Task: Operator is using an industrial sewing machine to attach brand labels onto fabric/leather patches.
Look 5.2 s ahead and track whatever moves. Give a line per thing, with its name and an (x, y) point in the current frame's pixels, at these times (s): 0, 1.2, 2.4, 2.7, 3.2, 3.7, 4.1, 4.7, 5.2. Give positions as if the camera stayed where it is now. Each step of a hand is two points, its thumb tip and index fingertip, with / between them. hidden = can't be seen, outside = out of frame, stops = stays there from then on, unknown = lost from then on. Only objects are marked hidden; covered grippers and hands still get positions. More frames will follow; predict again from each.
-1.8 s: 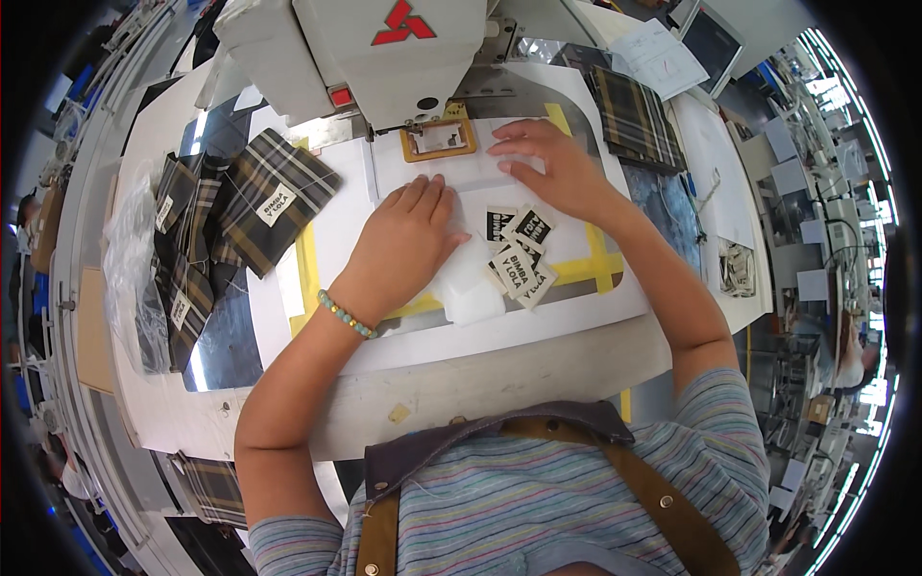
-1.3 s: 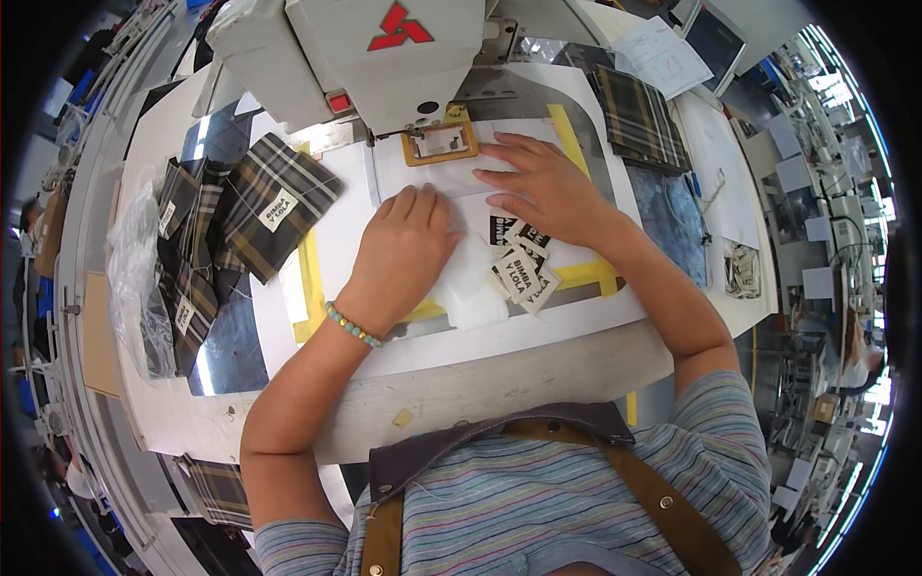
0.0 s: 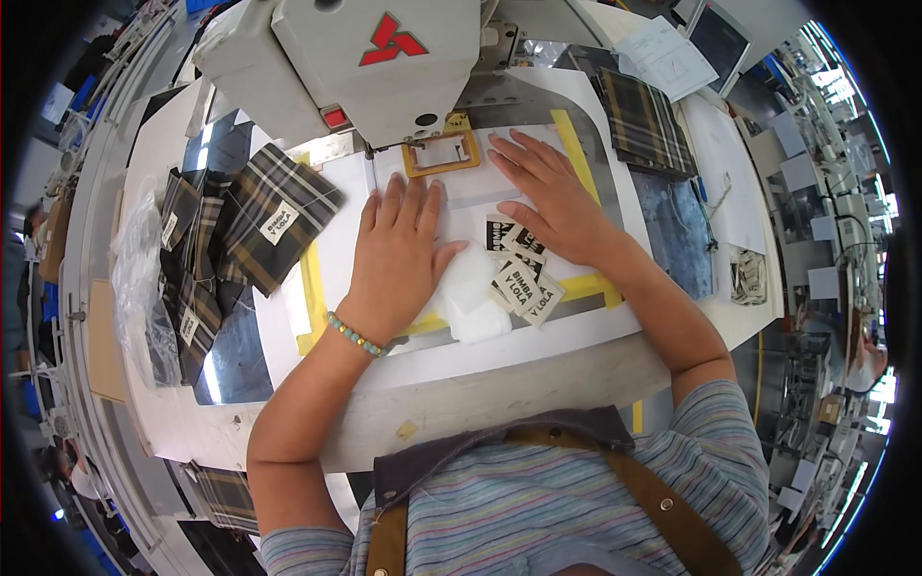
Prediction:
dark plaid fabric piece: (647, 124) (647, 124) (647, 124) (647, 124) (640, 112) (597, 129) (521, 148) (525, 151) (531, 167)
left hand: (456, 238)/(433, 182) (459, 240)/(429, 179) (456, 232)/(440, 169) (418, 263)/(410, 199) (431, 277)/(434, 228) (404, 233)/(413, 211) (427, 231)/(435, 215) (469, 201)/(481, 184) (471, 214)/(501, 190)
right hand: (499, 212)/(494, 158) (457, 217)/(456, 164) (461, 214)/(460, 162) (599, 134)/(597, 115) (633, 134)/(627, 126) (553, 150)/(553, 140) (480, 199)/(468, 191) (505, 207)/(504, 208) (540, 111)/(553, 107)

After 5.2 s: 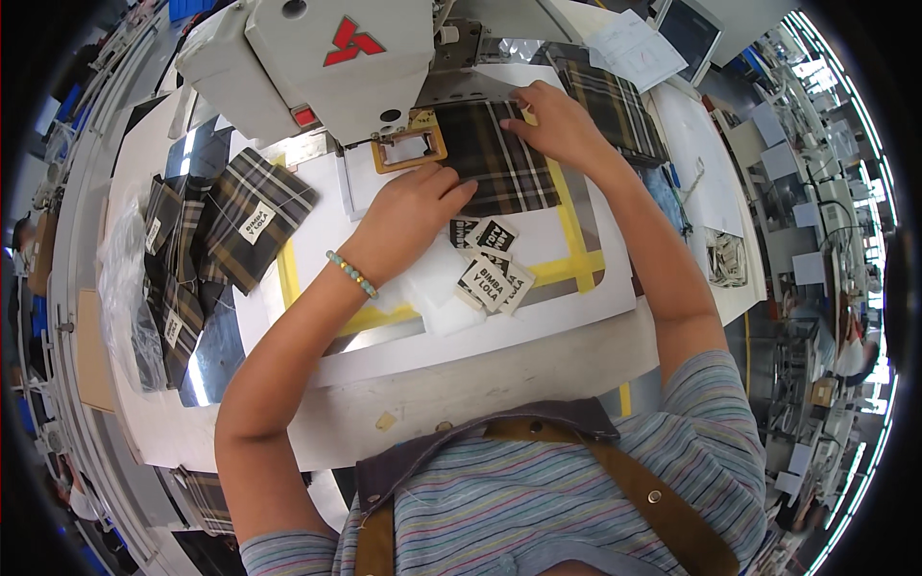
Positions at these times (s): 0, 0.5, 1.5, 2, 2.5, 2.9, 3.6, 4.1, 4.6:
dark plaid fabric piece: (493, 156) (489, 155) (458, 154) (478, 152) (426, 153) (410, 162) stops
left hand: (441, 208)/(470, 183) (444, 213)/(458, 197) (401, 215)/(410, 196) (431, 219)/(443, 197) (379, 216)/(385, 195) (363, 232)/(353, 191) (365, 230)/(352, 183) (363, 234)/(349, 190) (363, 238)/(352, 188)
right hand: (507, 105)/(521, 101) (511, 109)/(517, 95) (488, 97)/(484, 93) (513, 89)/(510, 89) (494, 84)/(488, 81) (485, 193)/(466, 159) (483, 196)/(470, 157) (487, 201)/(469, 164) (491, 202)/(474, 168)

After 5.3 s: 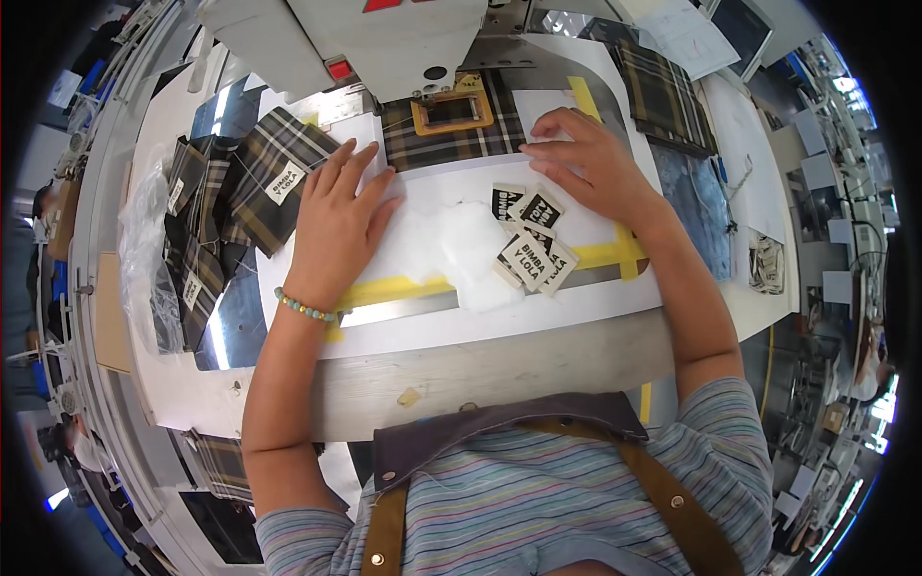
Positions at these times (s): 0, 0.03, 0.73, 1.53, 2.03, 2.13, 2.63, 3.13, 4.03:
Bimba y Lola brand label: (540, 212) (540, 212) (536, 210) (552, 173) (503, 184) (496, 180) (474, 126) (454, 118) (453, 118)
left hand: (389, 201)/(388, 173) (389, 201)/(389, 173) (374, 186)/(378, 164) (388, 186)/(392, 166) (478, 176)/(488, 158) (478, 178)/(484, 153) (420, 157)/(430, 133) (433, 167)/(434, 132) (441, 172)/(440, 126)
right hand: (543, 167)/(532, 152) (543, 166)/(532, 152) (562, 203)/(557, 184) (573, 164)/(578, 157) (534, 176)/(513, 165) (525, 170)/(506, 160) (487, 109)/(482, 107) (462, 101)/(460, 102) (485, 150)/(478, 128)

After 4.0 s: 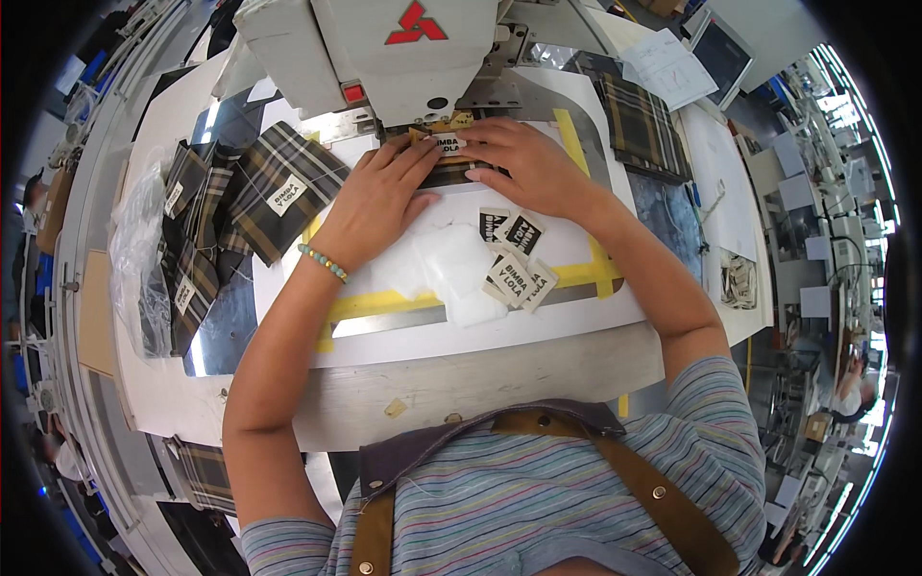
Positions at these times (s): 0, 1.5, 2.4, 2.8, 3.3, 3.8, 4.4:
left hand: (432, 195)/(434, 151) (424, 191)/(423, 157) (421, 195)/(427, 163) (397, 189)/(400, 161) (389, 192)/(388, 166) (385, 193)/(381, 166) (375, 191)/(372, 166)
right hand: (474, 175)/(468, 155) (487, 137)/(471, 122) (451, 183)/(431, 159) (457, 172)/(443, 149) (456, 173)/(436, 161) stops

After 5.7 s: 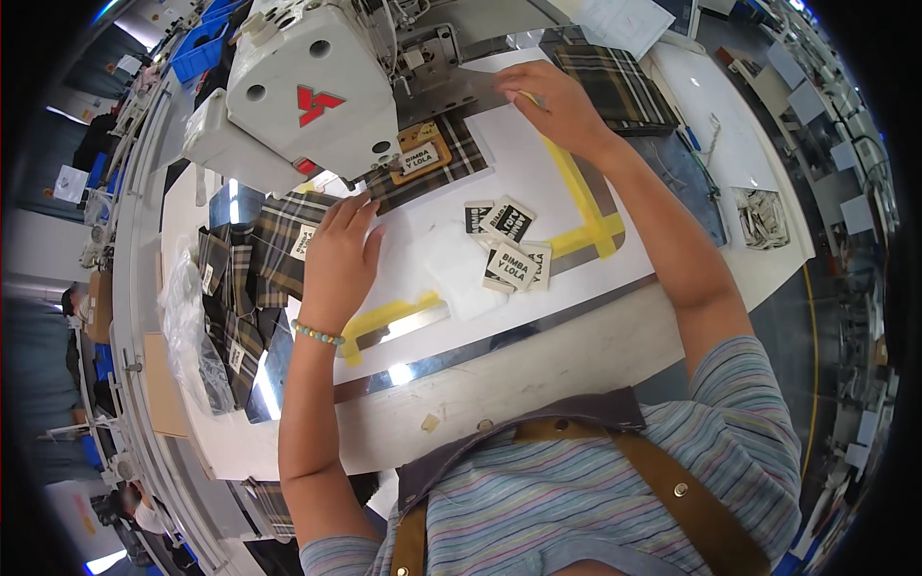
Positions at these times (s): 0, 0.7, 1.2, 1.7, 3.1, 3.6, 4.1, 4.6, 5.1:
Bimba y Lola brand label: (419, 158) (419, 158) (419, 158) (419, 158) (419, 158) (419, 158) (419, 158) (416, 171) (443, 194)
left hand: (377, 229)/(373, 206) (397, 214)/(404, 187) (390, 208)/(391, 182) (404, 214)/(405, 181) (397, 212)/(409, 185) (383, 195)/(393, 173) (323, 217)/(318, 196) (371, 201)/(352, 186) (385, 209)/(366, 191)
right hand: (510, 99)/(501, 91) (514, 107)/(501, 100) (514, 111)/(504, 104) (513, 117)/(501, 111) (515, 116)/(502, 111) (517, 115)/(506, 109) (464, 136)/(459, 131) (467, 156)/(478, 149) (488, 200)/(504, 193)

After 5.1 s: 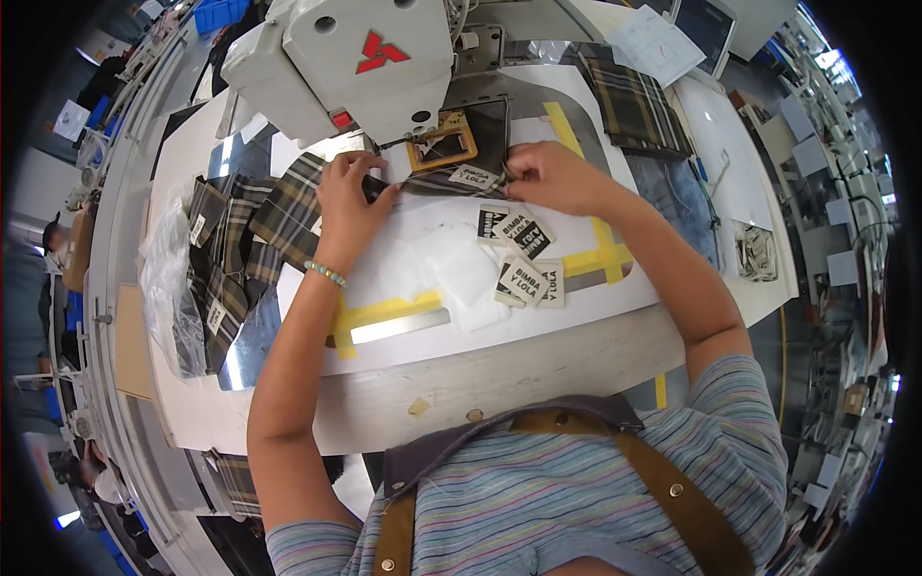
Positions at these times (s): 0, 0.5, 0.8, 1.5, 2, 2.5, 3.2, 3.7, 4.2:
dark plaid fabric piece: (458, 153) (338, 198) (298, 207) stops
plaid fabric piece with sewn label: (300, 210) (286, 204) (239, 241) stops
thin white backing sheet: hidden hidden hidden (465, 270) (457, 260) (460, 258) (457, 183) (450, 175) (468, 171)
left hand: (393, 187)/(377, 166) (261, 229)/(264, 222) (193, 255)/(191, 244) (348, 210)/(349, 183) (418, 210)/(420, 198) (424, 214)/(426, 204) (412, 210)/(417, 198) (416, 218)/(423, 200) (437, 227)/(443, 203)
right hand: (500, 194)/(516, 191) (358, 342)/(356, 330) (437, 271)/(429, 267) (534, 227)/(535, 216) (486, 277)/(494, 271) (499, 276)/(501, 276) (500, 185)/(502, 176) (493, 206)/(473, 176) (502, 159)/(503, 147)

